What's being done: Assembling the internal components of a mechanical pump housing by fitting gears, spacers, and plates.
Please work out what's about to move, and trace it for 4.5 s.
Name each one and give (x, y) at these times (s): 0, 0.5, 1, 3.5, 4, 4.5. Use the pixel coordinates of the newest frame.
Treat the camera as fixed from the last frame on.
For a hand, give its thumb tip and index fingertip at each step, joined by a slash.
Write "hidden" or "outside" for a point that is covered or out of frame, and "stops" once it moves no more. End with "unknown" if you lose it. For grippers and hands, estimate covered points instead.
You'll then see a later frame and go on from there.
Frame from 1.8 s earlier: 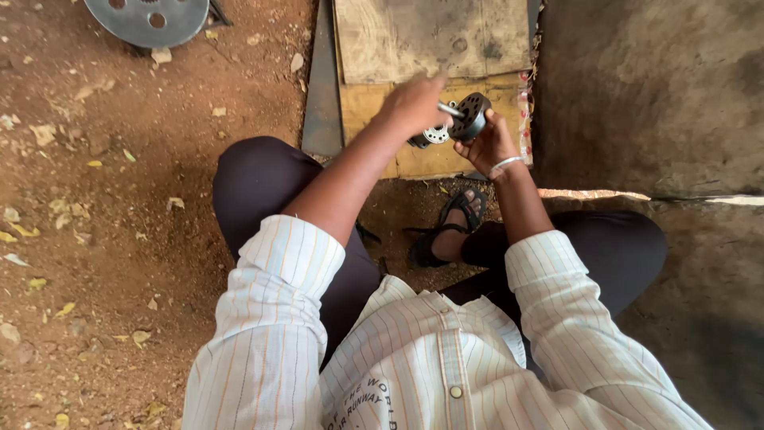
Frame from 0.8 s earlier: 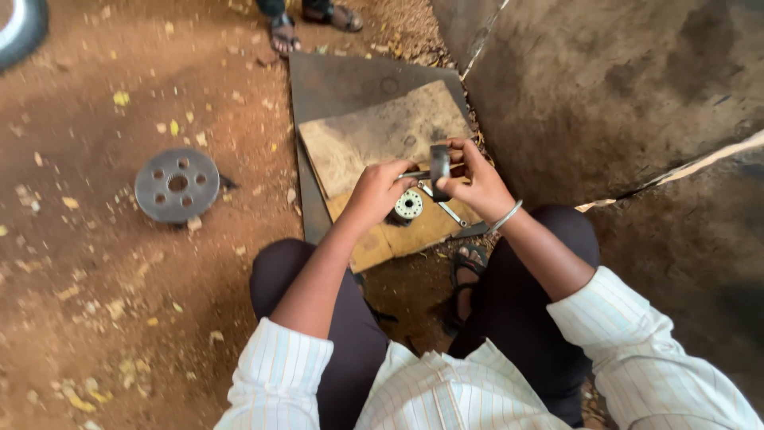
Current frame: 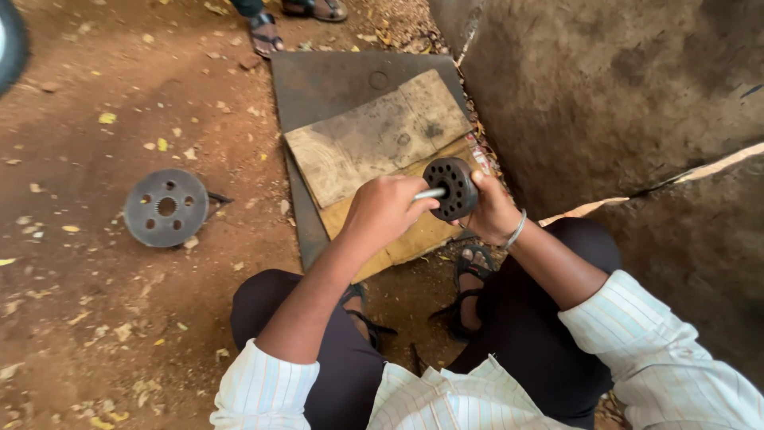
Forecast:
round perforated pump housing with rotor: (450, 189) (447, 189) (440, 192) hidden hidden (436, 202)
right hand: (476, 170)/(441, 175) (484, 163)/(437, 169) (475, 166)/(430, 176) (267, 364)/(258, 381) unknown

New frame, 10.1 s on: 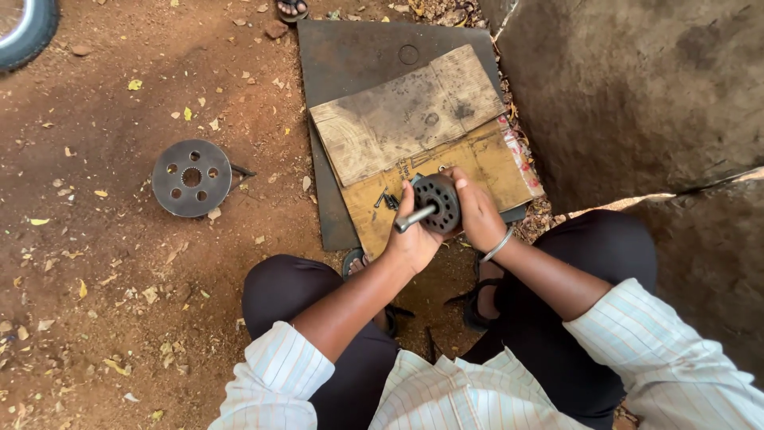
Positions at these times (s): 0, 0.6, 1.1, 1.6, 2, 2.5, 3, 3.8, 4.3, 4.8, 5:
round perforated pump housing with rotor: (434, 204) (436, 216) (438, 214) (433, 218) (431, 221) (407, 192) (362, 163) (368, 177) (377, 163) (383, 174) (399, 177)
splined metal drive shaft: (415, 217) (426, 225) (426, 223) (423, 224) (420, 224) (399, 199) (358, 167) (365, 184) (374, 170) (384, 179) (400, 182)
round metal end cover plate: hidden hidden hidden (458, 186) (467, 179) (483, 164) (448, 198) (464, 192) (453, 183) (471, 194) (471, 194)
left hand: (402, 183)/(441, 184) (420, 195)/(436, 194) (421, 194)/(435, 184) (416, 194)/(432, 196) (418, 195)/(434, 198) (395, 165)/(404, 170) (341, 138)/(353, 139) (352, 157)/(360, 160) (363, 144)/(369, 148) (371, 151)/(376, 155) (389, 156)/(393, 158)
right hand: (465, 176)/(443, 181) (458, 186)/(449, 197) (460, 188)/(457, 200) (480, 171)/(476, 189) (492, 163)/(483, 183) (513, 151)/(500, 164) (465, 197)/(461, 201) (479, 197)/(482, 197) (454, 207)/(461, 199) (497, 171)/(500, 172) (467, 130)/(466, 130)

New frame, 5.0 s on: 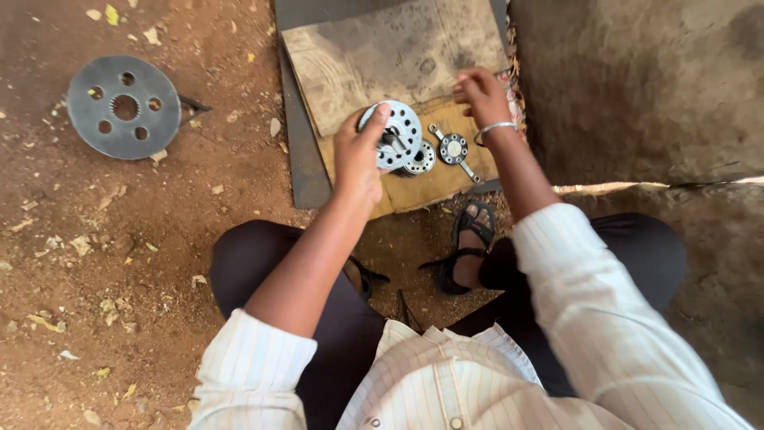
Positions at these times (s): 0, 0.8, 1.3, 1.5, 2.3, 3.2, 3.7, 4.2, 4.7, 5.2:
round perforated pump housing with rotor: (392, 135) (419, 182) (437, 174) (453, 171) (450, 211) (442, 193) (444, 188) (448, 190) (450, 194) (448, 197)
splined metal drive shaft: (393, 141) (422, 184) (460, 172) (475, 170) hidden (440, 200) (442, 195) (448, 189) (450, 195) (445, 199)
left hand: (384, 108)/(385, 109) (397, 153)/(414, 164) (432, 176)/(439, 152) (445, 183)/(437, 150) (445, 218)/(456, 184) (440, 190)/(430, 177) (441, 185)/(428, 175) (419, 172)/(427, 181) stops
right hand: (466, 79)/(464, 77) (428, 170)/(418, 153) (467, 148)/(441, 145) (479, 148)/(442, 146) (478, 173)/(433, 173) (462, 175)/(421, 198) (471, 185)/(453, 169) (457, 199)/(453, 182) stops

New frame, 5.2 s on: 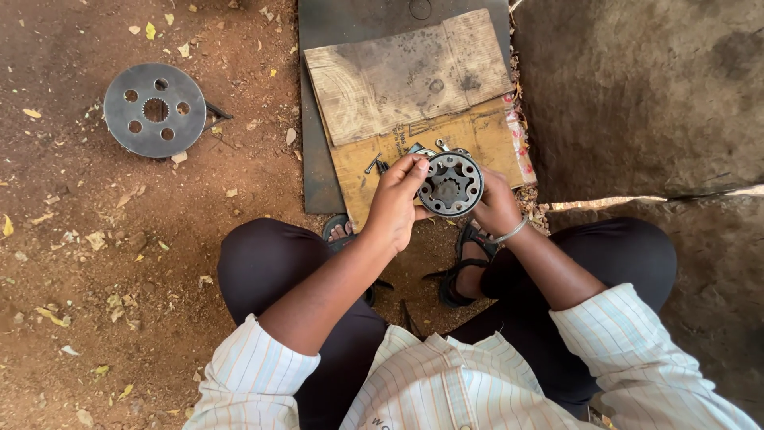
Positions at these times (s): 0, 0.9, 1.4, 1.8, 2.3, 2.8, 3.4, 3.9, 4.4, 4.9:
round perforated pump housing with rotor: (450, 185) (451, 184) (448, 183) (440, 177) (437, 182) (436, 191) (432, 188) (425, 185) (432, 185) (428, 173)
splined metal drive shaft: (448, 190) (447, 189) (447, 187) (433, 179) (433, 179) (426, 186) (418, 189) (426, 197) (443, 184) (447, 188)
left hand: (423, 160)/(433, 168) (426, 161)/(434, 167) (423, 160)/(431, 168) (414, 157)/(423, 164) (417, 165)/(423, 172) (424, 176)/(422, 174) (422, 170)/(425, 173) (423, 171)/(426, 174) (425, 169)/(424, 171) (418, 164)/(415, 161)
right hand: (457, 190)/(456, 172) (455, 194)/(452, 170) (454, 195)/(449, 175) (447, 193)/(442, 164) (463, 167)/(436, 173) (449, 178)/(442, 175) (443, 181)/(455, 172) (429, 213)/(436, 184) (446, 194)/(452, 177) (450, 198)/(454, 177)

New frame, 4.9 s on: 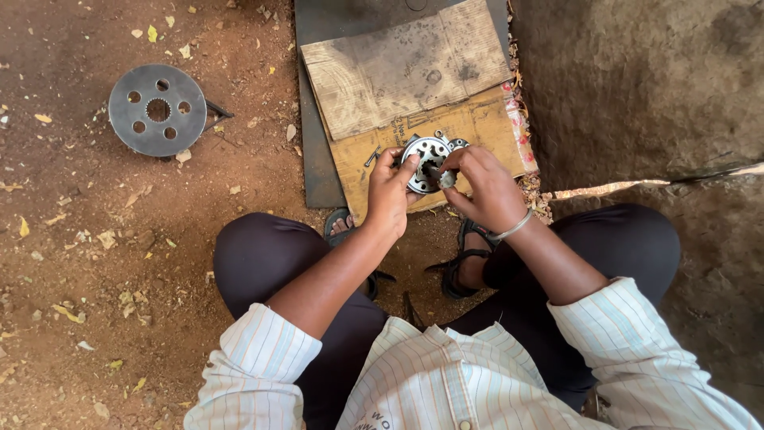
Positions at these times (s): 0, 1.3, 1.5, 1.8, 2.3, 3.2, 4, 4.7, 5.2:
round perforated pump housing with rotor: (426, 165) (426, 170) (425, 172) (423, 179) (424, 180) (432, 176) (440, 180) stops
left hand: (415, 155)/(412, 153) (417, 158)/(415, 158) (414, 156)/(417, 160) (416, 157)/(417, 168) (419, 158)/(418, 166) (417, 154)/(422, 159) (428, 155)/(433, 160) stops
right hand: (447, 188)/(450, 167) (442, 188)/(442, 165) (438, 193)/(437, 173) (438, 198)/(434, 177) (438, 193)/(436, 172) (460, 156)/(457, 139) (441, 192)/(440, 181) stops

